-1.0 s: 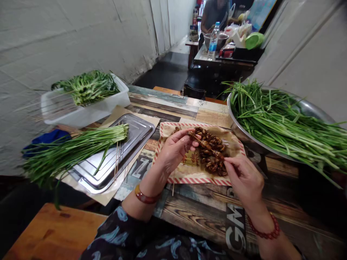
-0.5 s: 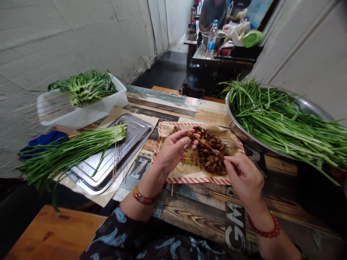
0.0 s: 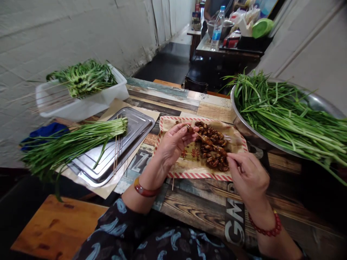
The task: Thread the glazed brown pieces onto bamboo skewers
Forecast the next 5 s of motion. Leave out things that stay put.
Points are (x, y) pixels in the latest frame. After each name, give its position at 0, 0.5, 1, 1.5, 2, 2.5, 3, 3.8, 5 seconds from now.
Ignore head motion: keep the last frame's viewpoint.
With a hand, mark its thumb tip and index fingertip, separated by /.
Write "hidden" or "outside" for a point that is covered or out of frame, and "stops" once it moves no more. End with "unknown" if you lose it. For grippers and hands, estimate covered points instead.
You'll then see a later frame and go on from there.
left hand: (189, 129)/(190, 126) (189, 129)/(190, 126) (190, 130)/(191, 127) (190, 130)/(190, 126) (194, 132)/(193, 128) (195, 134)/(196, 129) (197, 136)/(199, 131) (207, 144)/(207, 133) (211, 150)/(213, 142)

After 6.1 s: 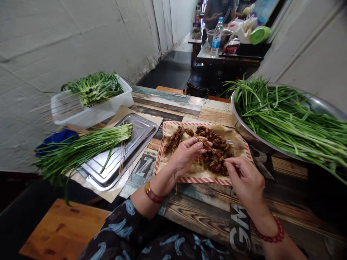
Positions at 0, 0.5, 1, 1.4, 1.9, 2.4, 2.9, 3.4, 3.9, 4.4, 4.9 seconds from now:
bamboo skewer loaded with glazed brown pieces: (214, 152) (214, 150) (214, 151) (214, 151) (213, 152) (213, 153) (213, 150) (212, 153) (210, 150) (213, 149) (236, 137)
left hand: (205, 144)/(208, 141) (191, 133)/(194, 129) (191, 134)/(192, 128) (191, 134)/(192, 131) (195, 137)/(197, 133) (200, 139)/(201, 135) (196, 136)/(195, 128) (203, 142)/(204, 139) (194, 134)/(196, 128) (188, 132)/(192, 130) (210, 157)/(213, 145)
right hand: (228, 163)/(225, 164) (230, 163)/(227, 162) (229, 163)/(226, 162) (228, 164)/(226, 164) (227, 164)/(225, 166) (226, 164)/(223, 166) (227, 162)/(224, 162) (226, 164)/(222, 164) (226, 163)/(222, 164) (226, 163)/(222, 163) (243, 161)/(243, 158)

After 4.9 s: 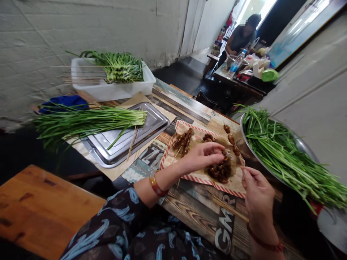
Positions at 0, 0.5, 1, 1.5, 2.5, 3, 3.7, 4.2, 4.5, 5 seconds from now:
bamboo skewer loaded with glazed brown pieces: (236, 151) (204, 147) (195, 150) (182, 153) (194, 147) stops
left hand: (227, 159)/(227, 151) (205, 200)/(213, 189) (162, 167)/(165, 152) (164, 176)/(169, 160) (168, 178)/(175, 158) (169, 176)/(175, 155) (176, 175)/(181, 154) (210, 197)/(219, 181) (211, 190)/(220, 176) (214, 193)/(227, 179)
right hand: (244, 171)/(243, 169) (210, 166)/(207, 164) (193, 163)/(193, 164) (174, 163)/(177, 164) (185, 186)/(183, 182) (181, 179)/(182, 176) (228, 205)/(222, 200) (221, 200)/(218, 204) (222, 196)/(217, 196) (223, 199)/(218, 197)

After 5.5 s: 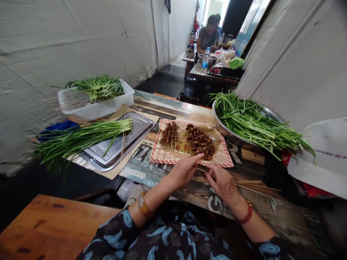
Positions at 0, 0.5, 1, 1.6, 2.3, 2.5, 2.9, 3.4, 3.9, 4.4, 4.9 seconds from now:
thin bamboo skewer: (207, 171) (194, 161) (194, 153) (201, 144) (217, 139) (219, 141) (219, 141) (218, 142) (218, 139) (215, 143) (215, 142)
glazed brown piece: hidden hidden hidden hidden hidden hidden hidden hidden (196, 127) (195, 129) (195, 134)
left hand: (195, 166)/(204, 156) (162, 154)/(165, 141) (161, 149)/(159, 131) (183, 139)/(182, 121) (192, 125)/(192, 125) (190, 123)/(191, 125) (190, 125)/(189, 126) (188, 127)/(187, 129) (197, 128)/(198, 125) (197, 129)/(196, 121) (202, 135)/(199, 135)
right hand: (208, 173)/(206, 167) (209, 174)/(208, 166) (229, 163)/(229, 154) (206, 149)/(199, 144) (221, 144)/(216, 139) (219, 144)/(215, 140) (218, 144)/(215, 139) (218, 144)/(214, 140) (221, 143)/(216, 140) (217, 146)/(213, 142) (217, 146)/(213, 142)

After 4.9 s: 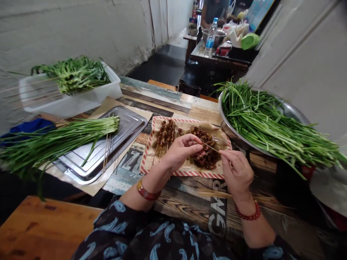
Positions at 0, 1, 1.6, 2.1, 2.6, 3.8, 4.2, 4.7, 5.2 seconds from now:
thin bamboo skewer: (220, 152) (219, 154) (217, 155) (217, 155) (216, 155) (216, 157) (214, 157) stops
glazed brown piece: (196, 144) (196, 138) (194, 138) (194, 137) (194, 137) (200, 143) (201, 143) stops
left hand: (204, 148)/(201, 144) (198, 145)/(198, 133) (195, 139)/(189, 133) (195, 139)/(189, 133) (196, 141)/(189, 133) (203, 146)/(196, 139) (202, 144)/(198, 138) (201, 144)/(203, 140) (203, 146)/(205, 142)
right hand: (223, 157)/(219, 152) (222, 158)/(219, 154) (220, 161)/(214, 152) (219, 161)/(213, 152) (219, 161)/(213, 152) (216, 161)/(211, 152) (216, 161)/(210, 153) (215, 159)/(211, 157) (215, 159)/(210, 157)

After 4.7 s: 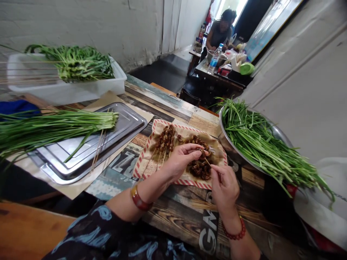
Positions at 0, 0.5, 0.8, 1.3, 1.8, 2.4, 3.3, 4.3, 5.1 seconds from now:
thin bamboo skewer: (213, 168) (212, 167) (212, 168) (212, 169) (213, 169) (221, 168) (223, 168) (219, 165) (218, 166)
glazed brown piece: (203, 152) (203, 154) (204, 156) (207, 157) (208, 160) (215, 161) (217, 160) (213, 158) (210, 159)
glazed brown piece: (179, 137) (179, 137) (179, 137) (179, 137) (179, 137) (182, 139) (197, 136) (201, 145) (196, 143)
left hand: (204, 153)/(205, 149) (205, 155)/(207, 151) (207, 157)/(208, 154) (207, 157)/(208, 153) (209, 160)/(210, 154) (184, 138)/(184, 136) (200, 136)/(198, 135) (203, 148)/(202, 141) (197, 142)/(195, 140)
right hand: (214, 170)/(210, 167) (214, 170)/(210, 167) (213, 170)/(209, 168) (212, 169)/(211, 168) (214, 169)/(212, 170) (222, 170)/(219, 171) (224, 169)/(219, 169) (221, 168)/(218, 167) (219, 171)/(215, 165)

